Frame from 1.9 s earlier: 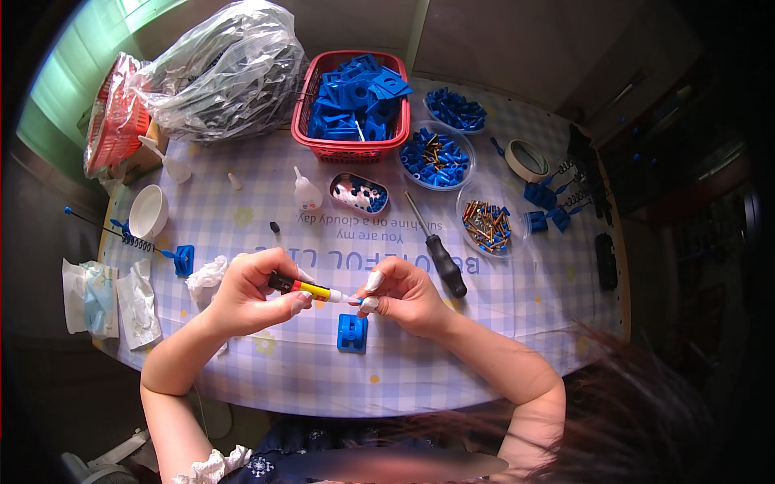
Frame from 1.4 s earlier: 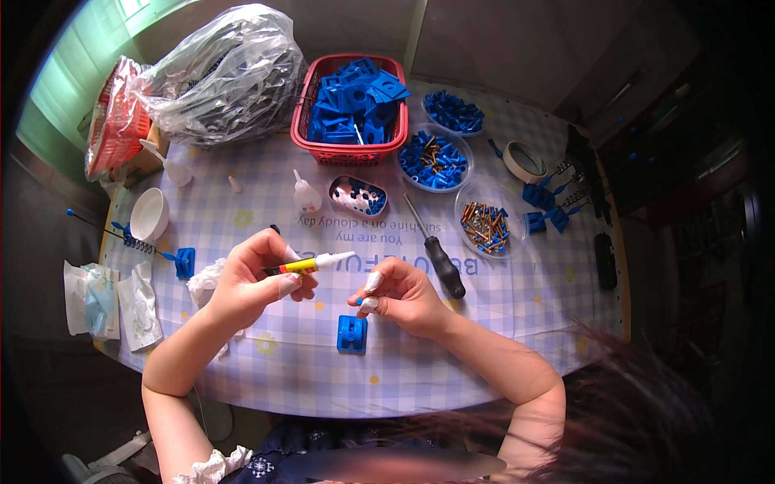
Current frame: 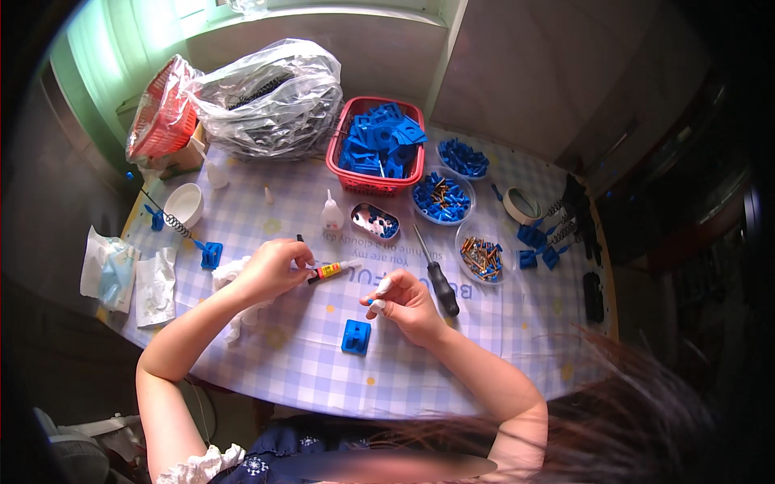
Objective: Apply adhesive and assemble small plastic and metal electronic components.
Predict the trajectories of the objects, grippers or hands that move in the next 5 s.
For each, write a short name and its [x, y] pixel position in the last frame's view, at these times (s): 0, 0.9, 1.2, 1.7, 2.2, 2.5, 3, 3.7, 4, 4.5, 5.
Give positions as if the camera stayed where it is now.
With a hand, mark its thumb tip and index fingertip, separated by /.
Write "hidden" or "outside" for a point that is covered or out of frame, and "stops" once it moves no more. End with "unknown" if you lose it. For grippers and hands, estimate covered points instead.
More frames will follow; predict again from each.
small blue plastic cap: [369, 302] [371, 300] [371, 300] [369, 300] [366, 300] [368, 302] [368, 301] [361, 314] [358, 320] stops
black coiled antenna wire: hidden hidden hidden hidden [301, 262] [310, 272] [300, 266] [253, 271] [242, 281] [250, 286] [250, 295]
left hand: [309, 272]/[308, 264] [270, 82]/[275, 79] [270, 89]/[273, 83] [256, 69]/[257, 63] [284, 245]/[285, 228] [297, 258]/[300, 247] [313, 280]/[312, 248] [284, 286]/[286, 271] [270, 298]/[273, 283] [283, 303]/[284, 289] [288, 309]/[283, 292]
right hand: [376, 303]/[383, 293] [376, 303]/[382, 292] [376, 302]/[382, 291] [374, 301]/[379, 290] [373, 303]/[379, 292] [373, 304]/[378, 292] [374, 303]/[380, 292] [369, 316]/[375, 301] [364, 325]/[370, 311] stops

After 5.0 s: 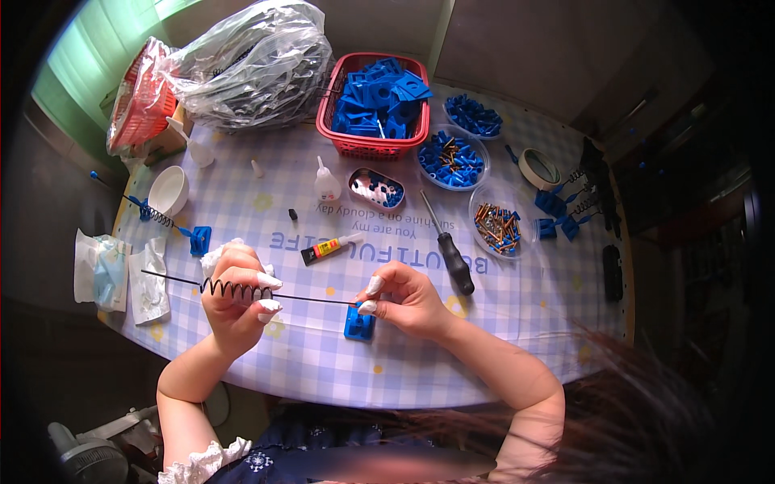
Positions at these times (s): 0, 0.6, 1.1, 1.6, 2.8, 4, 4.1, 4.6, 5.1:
black coiled antenna wire: [235, 289] [234, 290] [230, 286] [233, 286] [242, 264] [236, 279] [238, 289] [238, 271] [254, 256]
left hand: [278, 301]/[272, 282] [280, 302]/[268, 285] [274, 300]/[264, 281] [275, 300]/[265, 282] [281, 281]/[276, 274] [279, 292]/[267, 280] [282, 300]/[269, 285] [279, 286]/[274, 280] [281, 272]/[281, 273]

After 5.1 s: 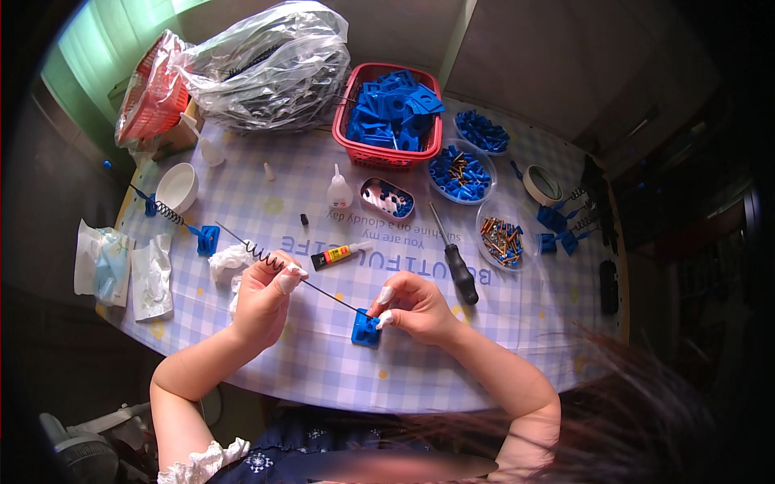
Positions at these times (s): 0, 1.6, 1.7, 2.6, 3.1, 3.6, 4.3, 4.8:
small blue plastic cap: [374, 321] [373, 322] [373, 322] [373, 315] [358, 384] [324, 295] stops
black coiled antenna wire: [268, 258] hidden [269, 258] [263, 257] [298, 265] [291, 272] [310, 272] [307, 272]
right hand: [381, 321]/[386, 299] [380, 322]/[384, 300] [379, 322]/[383, 300] [379, 315]/[382, 299] [380, 308]/[378, 291] [386, 297]/[381, 285] [387, 301]/[380, 287] unknown

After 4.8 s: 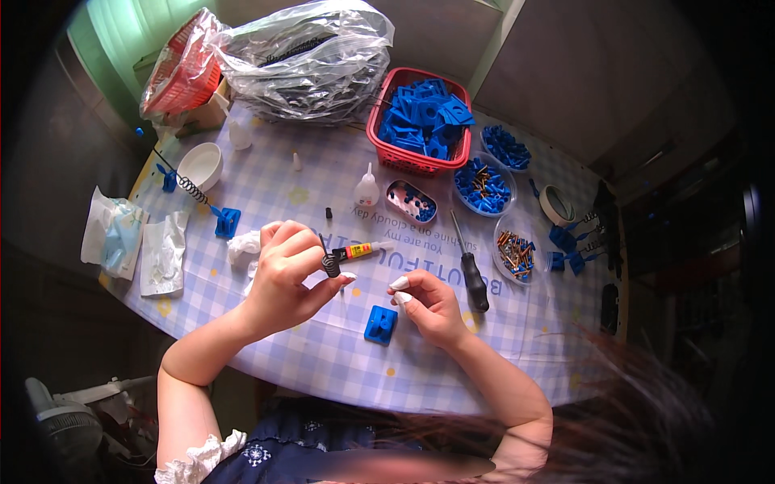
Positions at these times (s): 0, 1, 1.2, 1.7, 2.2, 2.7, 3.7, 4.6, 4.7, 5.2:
small blue plastic cap: [343, 292] [340, 289] [339, 292] [337, 292] [337, 292] [336, 292] [336, 292] [400, 350] [406, 368] [395, 315]
black coiled antenna wire: [331, 264] [316, 269] [319, 260] [320, 258] [324, 259] [322, 256] [323, 258] [260, 269] [245, 319] [331, 265]
left hand: [344, 280]/[320, 272] [335, 282]/[314, 274] [337, 276]/[316, 271] [336, 276]/[314, 270] [336, 279]/[316, 271] [336, 276]/[314, 270] [342, 274]/[312, 273] [346, 307]/[300, 285] [345, 346]/[299, 315] [377, 284]/[329, 269]

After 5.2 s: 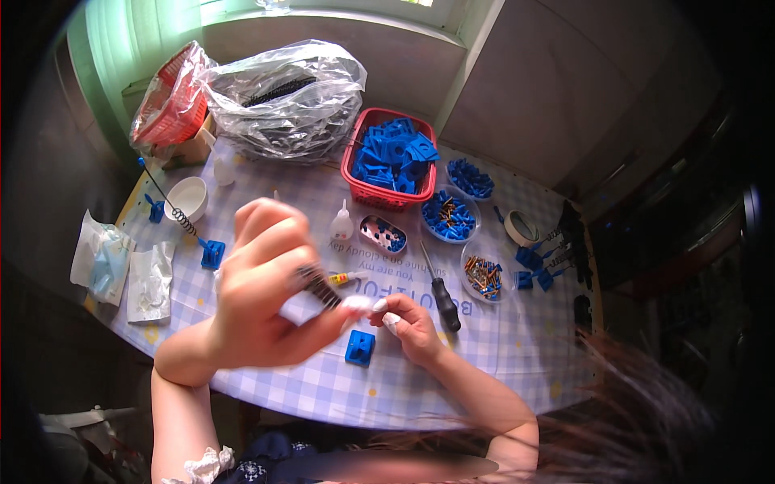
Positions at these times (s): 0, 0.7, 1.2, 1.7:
small blue plastic cap: [373, 330] [366, 308] stops
black coiled antenna wire: [317, 286] [384, 265] stops
left hand: [356, 301]/[316, 288] [386, 282]/[363, 277] stops
right hand: [388, 319]/[377, 309] [403, 305]/[395, 296] [401, 308]/[393, 296] unknown

